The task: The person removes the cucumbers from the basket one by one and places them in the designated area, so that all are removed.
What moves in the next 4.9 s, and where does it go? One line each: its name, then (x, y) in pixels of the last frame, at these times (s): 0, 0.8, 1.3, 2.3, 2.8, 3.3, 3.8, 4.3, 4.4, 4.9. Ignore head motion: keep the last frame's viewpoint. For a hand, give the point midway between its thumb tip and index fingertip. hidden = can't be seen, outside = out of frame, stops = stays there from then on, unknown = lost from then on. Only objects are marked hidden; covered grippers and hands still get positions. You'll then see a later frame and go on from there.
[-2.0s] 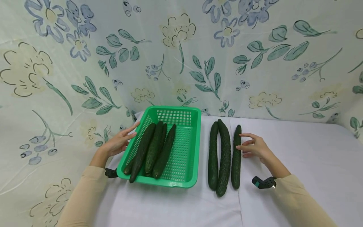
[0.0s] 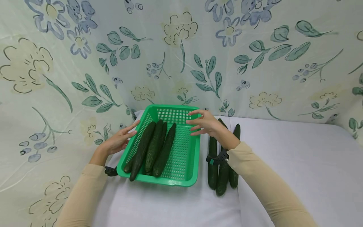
right hand: (190, 118) (170, 133) (168, 136) (167, 141) (167, 142) (166, 142) (167, 141) (169, 139) (169, 138) (172, 134)

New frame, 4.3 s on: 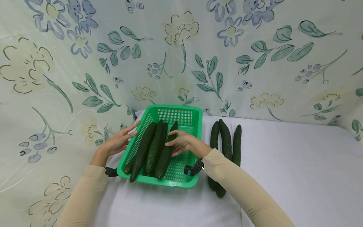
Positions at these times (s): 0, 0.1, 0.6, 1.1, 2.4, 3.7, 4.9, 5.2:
dark green cucumber: (167, 150) (167, 150) (171, 147) (177, 146) (213, 152) (248, 155) (256, 158) (256, 158)
right hand: (169, 139) (169, 139) (173, 135) (178, 131) (213, 135) (248, 140) (255, 145) (255, 146)

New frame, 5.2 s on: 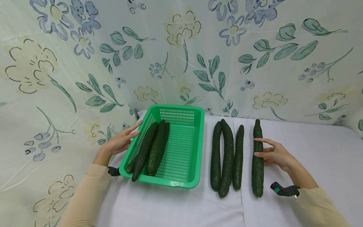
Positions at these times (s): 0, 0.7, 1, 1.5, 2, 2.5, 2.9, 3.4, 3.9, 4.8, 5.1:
right hand: (257, 147) (256, 147) (254, 147) (256, 142) (254, 136) (245, 128) (229, 121) (212, 119) (193, 119) (171, 126) (165, 127)

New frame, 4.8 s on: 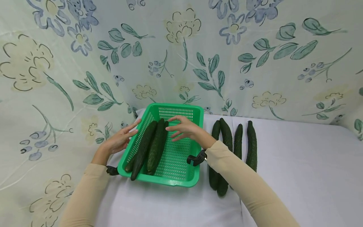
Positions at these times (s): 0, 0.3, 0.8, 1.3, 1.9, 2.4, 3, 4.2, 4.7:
thick green cucumber: (156, 145) (156, 145) (156, 145) (155, 145) (156, 146) (156, 146) (160, 144) (174, 146) (183, 149)
right hand: (170, 125) (164, 126) (158, 130) (157, 131) (158, 131) (160, 130) (164, 128) (176, 128) (184, 130)

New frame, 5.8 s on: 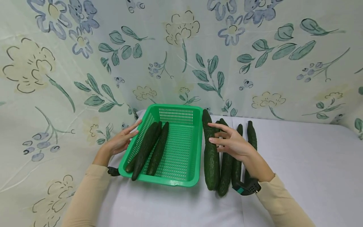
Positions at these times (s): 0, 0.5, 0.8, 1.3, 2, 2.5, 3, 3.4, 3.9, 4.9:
thick green cucumber: (211, 151) (218, 152) (226, 152) (242, 152) (259, 154) (268, 154) (271, 155) (273, 157) (271, 158) (270, 160)
right hand: (212, 132) (222, 133) (229, 133) (245, 134) (261, 137) (269, 137) (272, 139) (272, 141) (269, 143) (269, 145)

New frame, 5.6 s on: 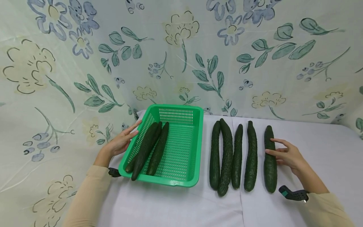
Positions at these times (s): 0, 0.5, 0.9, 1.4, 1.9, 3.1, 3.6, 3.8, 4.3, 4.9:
right hand: (274, 145) (275, 146) (277, 146) (279, 145) (279, 135) (219, 111) (193, 115) (182, 118) (163, 123) (151, 131)

